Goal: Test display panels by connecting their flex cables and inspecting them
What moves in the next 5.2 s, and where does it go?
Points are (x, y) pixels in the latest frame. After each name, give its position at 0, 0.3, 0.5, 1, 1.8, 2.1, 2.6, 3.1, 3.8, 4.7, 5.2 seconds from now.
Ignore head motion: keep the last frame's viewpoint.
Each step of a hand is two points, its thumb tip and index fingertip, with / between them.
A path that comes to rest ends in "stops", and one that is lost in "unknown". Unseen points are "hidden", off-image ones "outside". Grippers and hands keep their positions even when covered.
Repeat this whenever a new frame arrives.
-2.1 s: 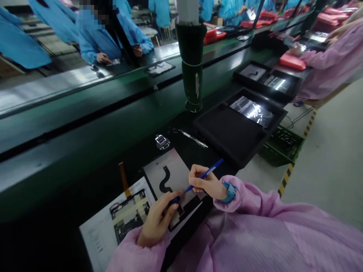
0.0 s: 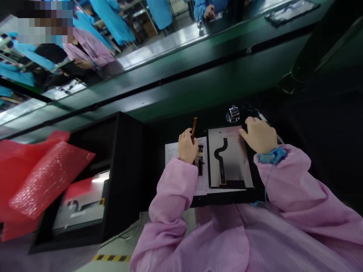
blue ballpoint pen: (252, 141) (254, 133) stops
orange flex cable of the test board: (194, 128) (193, 131) (186, 129) (185, 135) (191, 135) (193, 133) (193, 131) (195, 130) (193, 132) (186, 129) (188, 128)
display panel with black flex cable: (229, 157) (227, 157) (227, 157) (227, 156) (221, 159) (221, 161) (224, 159) stops
left hand: (194, 138)/(192, 130) (194, 137)/(186, 126) (194, 133)/(187, 126) (193, 133)/(194, 133) (194, 132)/(197, 132) (195, 132)/(198, 133) (195, 131)/(197, 135) (197, 130)/(198, 133) (196, 130)/(198, 133) (190, 131)/(196, 134) (191, 131)/(196, 134)
right hand: (242, 130)/(245, 126) (223, 146)/(221, 139) (221, 147)/(218, 138) (219, 165)/(217, 163) (208, 195)/(209, 183) (212, 190)/(210, 179) (213, 202)/(211, 190) (212, 191)/(210, 188) (316, 255)/(334, 264) (251, 161)/(250, 148) (227, 144)/(228, 130)

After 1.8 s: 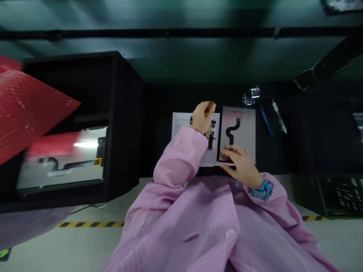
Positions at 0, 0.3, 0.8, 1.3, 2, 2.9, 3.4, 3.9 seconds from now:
orange flex cable of the test board: (209, 108) (210, 107) (211, 106) (212, 105) (211, 107) (210, 99) (212, 97) (215, 94)
right hand: (221, 165)/(221, 156) (225, 162)/(224, 153) (221, 173)/(220, 163) (222, 163)/(219, 161) (307, 207)/(319, 211) (264, 142)/(263, 132) (242, 124)/(245, 111) (226, 135)/(230, 118)

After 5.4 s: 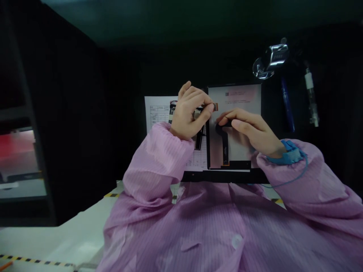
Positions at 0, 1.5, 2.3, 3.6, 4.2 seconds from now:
orange flex cable of the test board: (206, 107) (193, 99) (193, 100) (197, 97) (197, 97)
left hand: (217, 103)/(211, 114) (218, 117)/(213, 126) (219, 120)/(212, 127) (206, 149)/(202, 135) (206, 152)/(205, 137)
right hand: (230, 121)/(220, 126) (223, 127)/(226, 131) (222, 128)/(226, 132) (248, 106)/(245, 95) (287, 158)/(282, 141)

